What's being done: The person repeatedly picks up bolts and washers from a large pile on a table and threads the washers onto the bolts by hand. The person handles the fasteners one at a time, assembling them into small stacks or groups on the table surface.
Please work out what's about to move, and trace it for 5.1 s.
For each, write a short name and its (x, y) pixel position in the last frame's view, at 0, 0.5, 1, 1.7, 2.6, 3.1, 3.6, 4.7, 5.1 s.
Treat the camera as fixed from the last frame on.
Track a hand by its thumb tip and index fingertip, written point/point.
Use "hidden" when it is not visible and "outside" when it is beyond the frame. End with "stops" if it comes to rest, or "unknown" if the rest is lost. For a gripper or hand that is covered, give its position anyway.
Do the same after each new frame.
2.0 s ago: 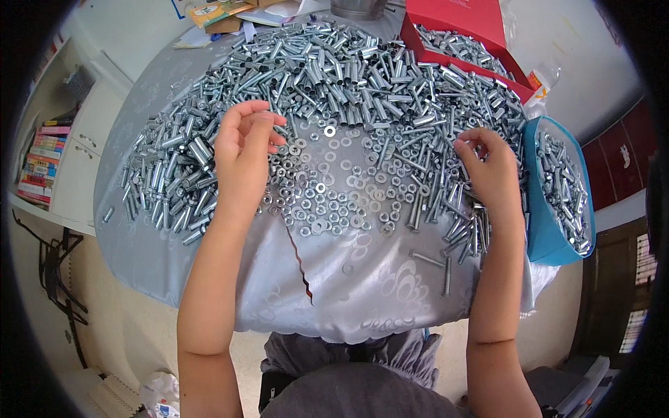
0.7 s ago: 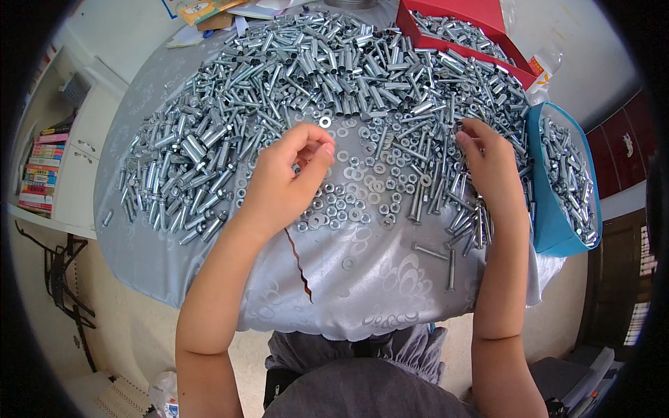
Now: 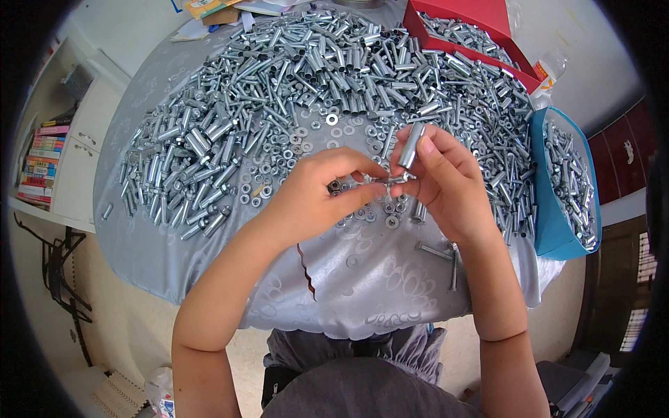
steel bolt: (380, 181) (341, 142) (360, 152) (366, 166) (359, 150) (360, 154) (367, 163) (348, 136) (329, 120)
steel sleeve tube: (411, 145) (415, 131) (397, 154) (371, 165) (358, 150) (358, 154) (366, 162) (344, 136) (325, 121)
left hand: (379, 195)/(379, 173) (354, 152)/(350, 141) (356, 162)/(355, 145) (366, 179)/(361, 169) (347, 151)/(337, 166) (350, 154)/(340, 170) (350, 151)/(338, 184) (324, 119)/(316, 162) (304, 109)/(302, 151)
right hand: (425, 140)/(398, 138) (417, 147)/(414, 125) (405, 166)/(394, 143) (394, 168)/(392, 151) (395, 190)/(396, 181) (394, 184)/(395, 173) (397, 163)/(397, 153) (390, 182)/(391, 170) (412, 166)/(414, 156)

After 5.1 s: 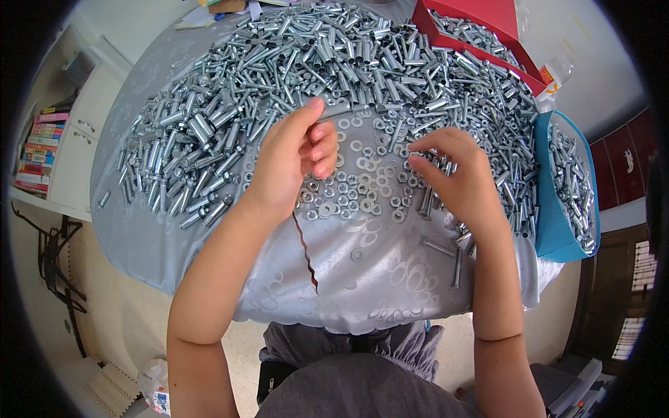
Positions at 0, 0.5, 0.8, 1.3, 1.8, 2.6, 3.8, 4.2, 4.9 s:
steel bolt: (340, 110) (342, 112) (348, 117) (353, 122) (354, 124) (378, 164) (345, 117) (352, 126) (373, 155)
steel sleeve tube: (336, 110) (338, 112) (345, 117) (351, 122) (352, 124) (376, 164) (341, 117) (350, 126) (371, 154)
small steel washer: hidden hidden hidden hidden (396, 172) (394, 168) (358, 116) (366, 125) (388, 156)
steel hex nut: hidden hidden hidden hidden hidden hidden (366, 204) (365, 205) (402, 163)
left hand: (315, 97)/(311, 140) (318, 98)/(313, 141) (324, 102)/(321, 144) (331, 106)/(326, 148) (333, 107)/(327, 148) (361, 140)/(341, 175) (320, 101)/(315, 143) (329, 106)/(321, 147) (355, 131)/(340, 169)
right hand: (420, 161)/(422, 150) (433, 157)/(434, 146) (401, 168)/(399, 163) (404, 173)/(403, 167) (405, 175)/(408, 167) (406, 175)/(404, 161) (384, 216)/(379, 195) (383, 215)/(380, 197) (401, 177)/(407, 146)

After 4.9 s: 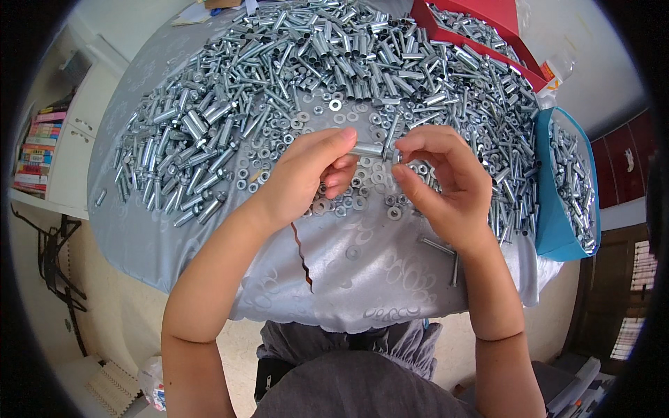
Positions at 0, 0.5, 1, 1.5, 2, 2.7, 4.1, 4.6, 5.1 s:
steel bolt: (368, 150) (377, 156) (379, 163) (383, 170) (380, 166) (379, 164) (350, 109) hidden hidden
steel sleeve tube: (366, 149) (375, 155) (379, 163) (383, 170) (380, 166) (379, 164) (348, 109) hidden hidden
small steel washer: (384, 152) (393, 159) (397, 168) (399, 176) (398, 170) (397, 168) (365, 106) hidden hidden
steel hex nut: (398, 159) (403, 161) (402, 170) (404, 179) (402, 172) (402, 169) (370, 109) hidden hidden
left hand: (350, 126)/(335, 165) (361, 137)/(344, 177) (364, 144)/(352, 182) (369, 149)/(355, 186) (365, 145)/(353, 184) (364, 145)/(352, 183) (317, 110)/(325, 135) (140, 96)/(156, 88) (296, 94)/(297, 85)
right hand: (398, 174)/(404, 141) (397, 169)/(400, 169) (395, 177)/(403, 175) (391, 184)/(400, 179) (395, 181)/(405, 175) (386, 182)/(397, 177) (436, 125)/(429, 175) (464, 112)/(456, 142) (500, 105)/(490, 119)

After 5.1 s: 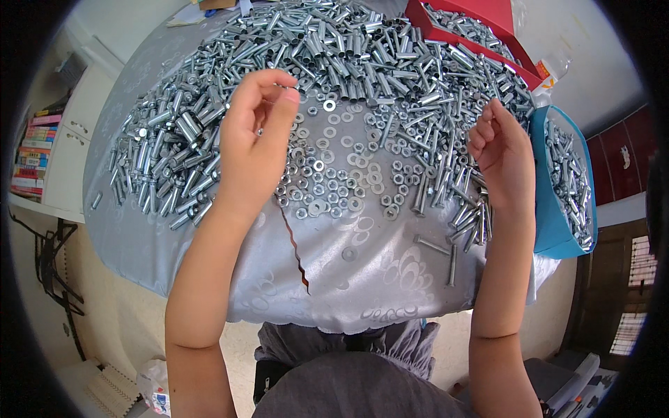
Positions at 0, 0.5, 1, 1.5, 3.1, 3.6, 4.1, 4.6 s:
steel bolt: hidden hidden hidden hidden (365, 153) (360, 154) (342, 128) (338, 126)
left hand: (289, 94)/(290, 85) (283, 92)/(292, 84) (282, 93)/(291, 85) (290, 97)/(299, 90) (373, 153)/(380, 164) (370, 150)/(370, 163) (343, 123)/(344, 128) (344, 119)/(340, 123)
right hand: (495, 103)/(485, 117) (497, 121)/(504, 125) (485, 131)/(498, 132) (426, 141)/(439, 136) (398, 140)/(378, 150) (392, 144)/(378, 149) (393, 150)/(386, 139) (436, 123)/(426, 118)

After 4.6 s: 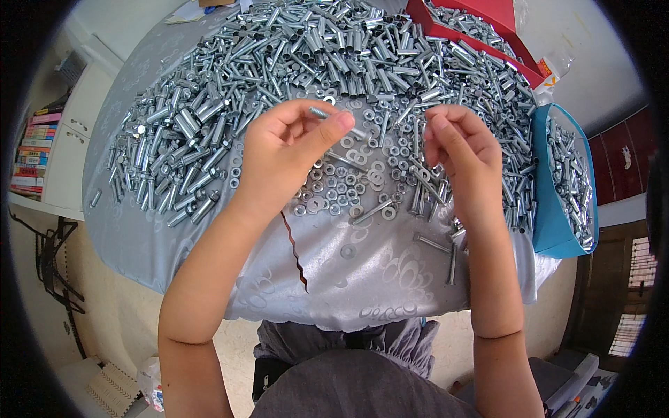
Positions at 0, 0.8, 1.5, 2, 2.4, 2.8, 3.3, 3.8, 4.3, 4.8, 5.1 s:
steel bolt: (338, 122) (334, 114) (338, 114) (339, 117) (343, 119) (340, 118) (347, 127) (350, 141) (345, 155) (350, 160) (366, 183)
steel sleeve tube: hidden hidden hidden hidden hidden hidden hidden (418, 147) (402, 154) (385, 162) (390, 194)
left hand: (344, 116)/(340, 119) (331, 111)/(334, 126) (336, 114)/(339, 132) (338, 113)/(342, 132) (338, 117)/(342, 132) (340, 115)/(344, 131) (345, 123)/(348, 137) (362, 140)/(360, 151) (369, 157)/(365, 159) (363, 147)/(361, 167) (382, 170)/(374, 170)
right hand: (437, 120)/(427, 114) (509, 107)/(519, 101) (497, 115)/(523, 107) (490, 124)/(514, 111) (494, 108)/(523, 94) (493, 125)/(498, 114) (433, 147)/(434, 128) (409, 158)/(400, 122) (383, 170)/(388, 143) (373, 176)/(379, 148) (361, 198)/(366, 175)

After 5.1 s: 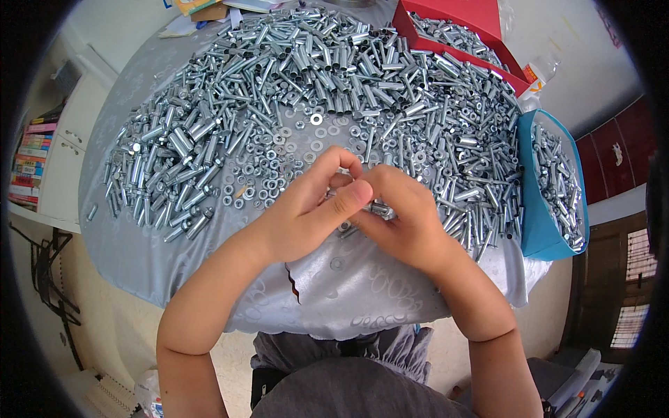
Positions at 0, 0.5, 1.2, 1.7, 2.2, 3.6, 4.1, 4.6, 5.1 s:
steel bolt: (353, 199) (342, 184) (340, 183) (311, 157) (336, 186) (327, 163) (328, 172) stops
steel sleeve tube: (376, 208) (336, 186) (332, 184) (294, 160) (322, 184) (310, 166) (319, 173) stops
flat steel washer: (336, 263) (336, 263) (336, 263) (334, 263) (363, 189) (355, 161) hidden hidden hidden
steel hex nut: hidden hidden hidden hidden hidden hidden (353, 187) (369, 177) (367, 178)
left hand: (367, 186)/(361, 186) (366, 182)/(363, 191) (360, 185)/(360, 185) (322, 152)/(330, 162) (352, 189)/(350, 194) (346, 157)/(346, 172) (354, 166)/(353, 171) (363, 179)/(361, 186) (360, 177)/(357, 183)
right hand: (349, 213)/(353, 191) (375, 204)/(377, 151) (375, 189)/(377, 175) (356, 268)/(340, 255) (369, 201)/(374, 188) (374, 192)/(368, 175) (367, 192)/(365, 179) (373, 181)/(368, 171) (368, 189)/(368, 174)

